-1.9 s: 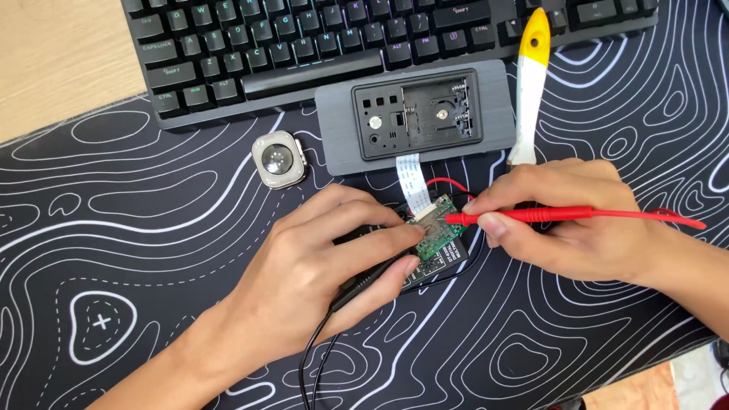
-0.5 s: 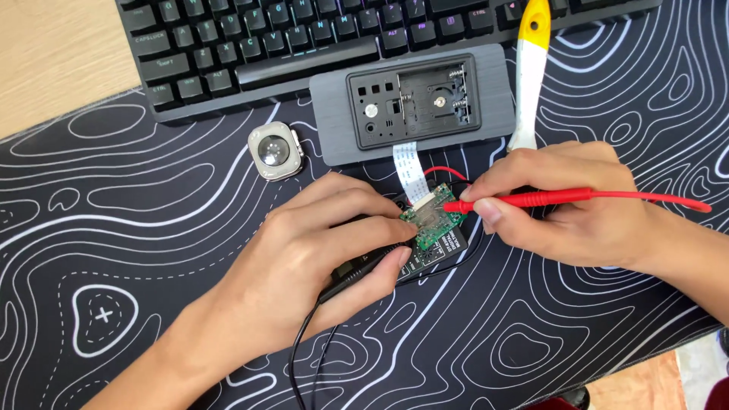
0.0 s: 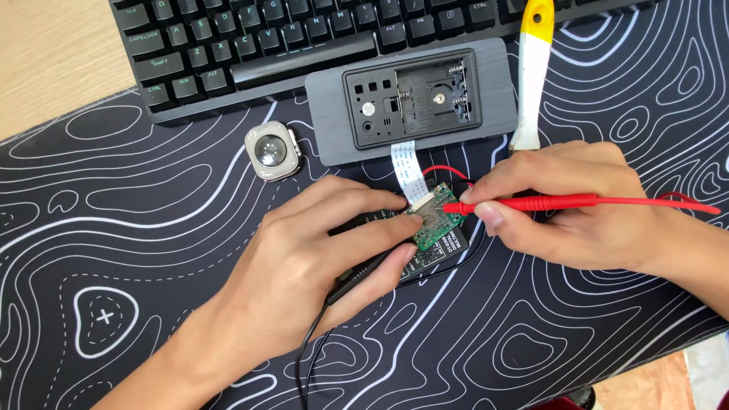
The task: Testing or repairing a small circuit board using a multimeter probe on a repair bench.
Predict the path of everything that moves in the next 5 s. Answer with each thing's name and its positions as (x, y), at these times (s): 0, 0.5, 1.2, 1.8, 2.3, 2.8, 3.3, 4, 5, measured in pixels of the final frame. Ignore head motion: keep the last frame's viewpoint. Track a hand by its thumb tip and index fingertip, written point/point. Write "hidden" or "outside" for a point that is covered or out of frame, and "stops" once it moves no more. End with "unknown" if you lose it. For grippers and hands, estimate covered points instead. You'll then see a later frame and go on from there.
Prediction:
red multimeter probe: (519, 204) (521, 208) (521, 208) (521, 206) (526, 185) (540, 181) (507, 265) (488, 276) (485, 276)
black multimeter probe: (362, 273) (368, 276) (369, 285) (366, 279) (366, 284) (365, 286) (365, 287) stops
left hand: (412, 250)/(421, 225) (415, 242)/(415, 226) (416, 244)/(413, 232) (406, 252)/(410, 239) stops
right hand: (480, 211)/(472, 198) (480, 213)/(471, 203) (479, 213)/(470, 200) (479, 213)/(468, 203) (489, 205)/(474, 187) (497, 195)/(488, 180) (456, 246)/(467, 228) (454, 260)/(455, 240) (460, 271)/(453, 244)

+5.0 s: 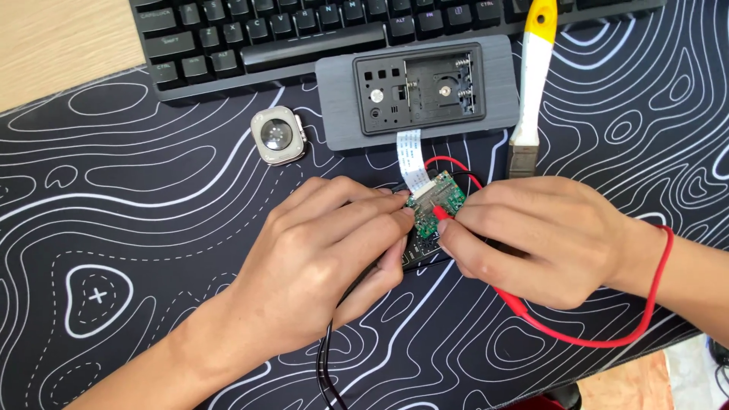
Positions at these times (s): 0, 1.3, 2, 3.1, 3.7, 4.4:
red multimeter probe: (482, 263) (517, 238) (514, 235) (539, 184) (497, 252) (500, 249)
right hand: (459, 256)/(452, 232) (467, 233)/(475, 223) (467, 226)/(465, 223) (487, 188)/(481, 176) (458, 245)/(458, 220) (459, 234)/(459, 212)

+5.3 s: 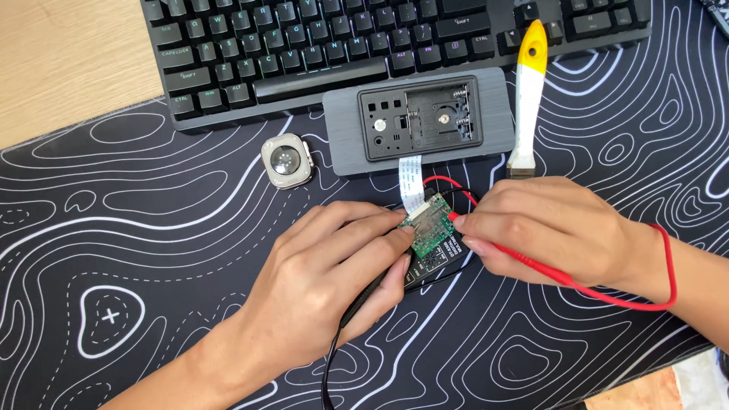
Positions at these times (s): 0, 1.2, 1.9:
red multimeter probe: (509, 252) (507, 217) (504, 218)
black multimeter probe: (369, 290) (365, 279) (356, 277)
right hand: (467, 245)/(461, 225) (468, 223)/(454, 204) (464, 227)/(448, 214)

